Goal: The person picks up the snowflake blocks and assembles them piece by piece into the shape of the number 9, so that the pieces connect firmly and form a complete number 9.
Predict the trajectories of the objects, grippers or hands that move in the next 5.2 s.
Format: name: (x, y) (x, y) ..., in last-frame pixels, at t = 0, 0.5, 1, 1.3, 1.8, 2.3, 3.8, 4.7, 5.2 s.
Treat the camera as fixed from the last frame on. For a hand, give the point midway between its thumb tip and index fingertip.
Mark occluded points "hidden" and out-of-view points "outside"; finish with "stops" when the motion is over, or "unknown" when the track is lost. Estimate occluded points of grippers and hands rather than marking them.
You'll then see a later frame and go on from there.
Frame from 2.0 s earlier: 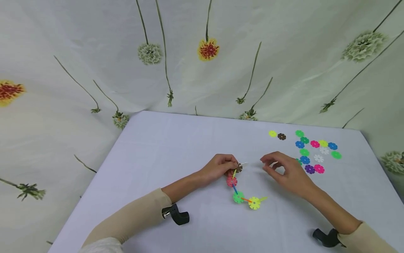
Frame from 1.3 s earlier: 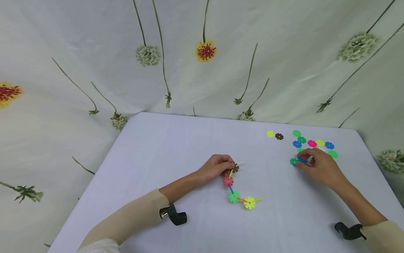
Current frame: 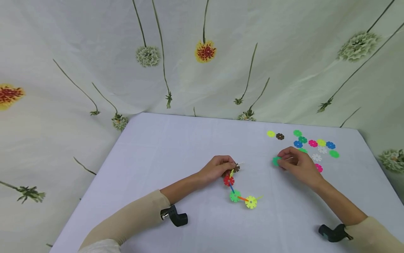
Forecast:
snowflake block assembly: (229, 181) (228, 183) (227, 183) (227, 183) (228, 184) (228, 185) (228, 195) (225, 196) (226, 198)
white snowflake block: (241, 164) (242, 166) (241, 167) (241, 167) (243, 169) (242, 167) (231, 173) stops
teal green snowflake block: (277, 161) (253, 166) (249, 168) (248, 168) (248, 170) (248, 166) (236, 167) stops
purple snowflake block: (307, 168) (307, 168) (307, 168) (307, 168) (307, 168) (307, 168) (307, 168) (299, 165) (274, 167)
right hand: (269, 159) (246, 163) (242, 164) (241, 164) (240, 166) (241, 161) (302, 168) (292, 165) (268, 166)

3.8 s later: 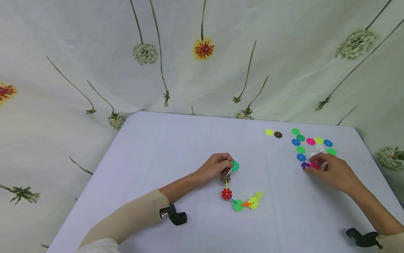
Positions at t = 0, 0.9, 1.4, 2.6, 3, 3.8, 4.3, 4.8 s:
white snowflake block: (229, 171) (228, 173) (229, 174) (229, 175) (231, 178) (222, 175) stops
teal green snowflake block: (235, 166) (234, 167) (235, 168) (235, 170) (236, 173) (227, 170) stops
purple snowflake block: (306, 166) (297, 163) (273, 165) (241, 169) (241, 170) (232, 166) stops
right hand: (300, 166) (290, 163) (267, 165) (234, 170) (234, 172) (275, 160) (294, 159) (291, 155)

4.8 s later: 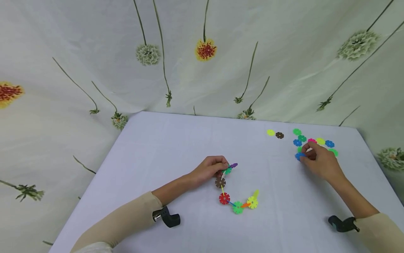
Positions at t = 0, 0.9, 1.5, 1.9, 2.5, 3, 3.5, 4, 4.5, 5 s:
snowflake block assembly: (225, 199) (226, 201) (224, 200) (226, 199) (239, 208) (236, 205) stops
white snowflake block: (223, 175) (225, 177) (225, 177) (227, 176) (232, 187) (224, 185) stops
teal green snowflake block: (228, 170) (230, 173) (230, 172) (233, 172) (232, 180) (225, 178) stops
purple snowflake block: (234, 166) (235, 168) (236, 168) (238, 168) (237, 173) (228, 171) (227, 171) (228, 171) (228, 171) hidden
blue snowflake block: (300, 156) (252, 165) (244, 167) (244, 167) (243, 170) (234, 166) stops
pink snowflake block: (317, 166) (317, 166) (317, 166) (317, 166) (317, 166) (317, 165) (318, 164) (313, 161) (275, 161) (244, 164)
left hand: (219, 168) (222, 170) (223, 170) (226, 170) (234, 167) (225, 165) stops
right hand: (293, 155) (245, 161) (235, 163) (237, 163) (238, 160) (273, 158) (310, 164) (304, 160) (267, 161) (238, 165)

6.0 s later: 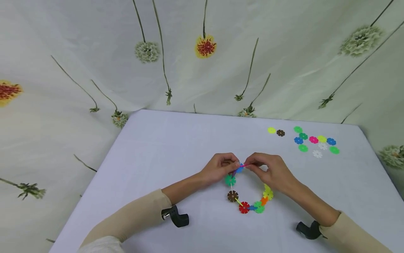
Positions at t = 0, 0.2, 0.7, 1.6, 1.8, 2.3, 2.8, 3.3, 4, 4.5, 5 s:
white snowflake block: (231, 188) (232, 190) (228, 188) (228, 188) (227, 188) (228, 188) (228, 189) (228, 189) (227, 195) stops
teal green snowflake block: (230, 181) (231, 182) (227, 180) (226, 180) (226, 181) (227, 180) (227, 181) (227, 182) (224, 187) (222, 189) (223, 190)
purple snowflake block: hidden hidden (230, 173) (230, 173) (229, 173) (230, 173) (230, 174) (231, 175) (226, 180) (224, 182) (224, 183)
blue snowflake block: (239, 169) (240, 171) (236, 168) (235, 168) (235, 168) (236, 168) (237, 169) (238, 170) (229, 173) (227, 175) (226, 176)
pink snowflake block: (246, 166) (248, 167) (242, 165) (242, 165) (242, 165) (243, 165) (243, 166) (244, 168) (235, 169) (232, 171) (232, 172)
brown snowflake block: (280, 133) (280, 133) (281, 134) (281, 136) (278, 142) (263, 160) (251, 165) (251, 166) (241, 165) (239, 168) (239, 168)
right hand: (238, 168) (241, 167) (265, 137) (270, 136) (268, 138) (253, 155) (241, 161) (240, 163) (250, 174) (251, 187) (251, 175)

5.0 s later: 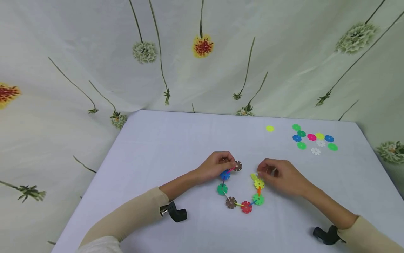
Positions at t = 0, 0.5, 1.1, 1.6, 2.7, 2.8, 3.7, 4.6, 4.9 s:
snowflake block assembly: (246, 207) (246, 208) (246, 207) (247, 208) (249, 210) (250, 210) (254, 209) (254, 209) (255, 204)
white snowflake block: (226, 196) (226, 197) (226, 198) (227, 198) (228, 202) (228, 202) (232, 202) (230, 204) (231, 200)
brown snowflake block: (237, 166) (236, 166) (236, 167) (236, 166) (237, 169) (238, 170) (240, 169) (242, 174) (243, 168)
right hand: (250, 173) (260, 131) (263, 130) (261, 137) (242, 178) (241, 178) (242, 177) (243, 178) (243, 172)

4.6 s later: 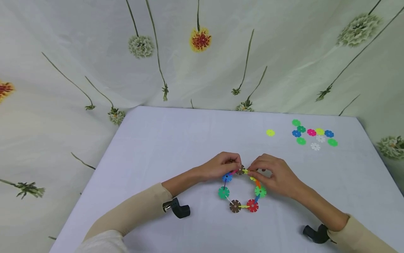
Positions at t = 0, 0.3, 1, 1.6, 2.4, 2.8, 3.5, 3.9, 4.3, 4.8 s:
snowflake block assembly: (252, 205) (253, 201) (249, 195) (245, 202) (246, 207) (247, 209) (241, 209) stops
white snowflake block: (229, 200) (229, 196) (227, 194) (221, 194) (223, 198) (223, 199) (218, 199) stops
teal green snowflake block: (223, 193) (224, 189) (223, 187) (218, 186) (220, 189) (220, 190) (215, 190) stops
purple snowflake block: (225, 186) (226, 181) (223, 180) (220, 179) (222, 181) (222, 183) (218, 182) stops
yellow snowflake block: (270, 133) (270, 133) (270, 133) (263, 140) (246, 164) (247, 166) (244, 167) stops
light green snowflake block: (301, 141) (301, 141) (301, 141) (301, 141) (301, 141) (301, 141) (301, 141) (301, 141) (301, 141) (281, 150)
right hand: (241, 174) (242, 169) (260, 133) (253, 139) (241, 166) (240, 168) (284, 141) (294, 139) (295, 139) (273, 147)

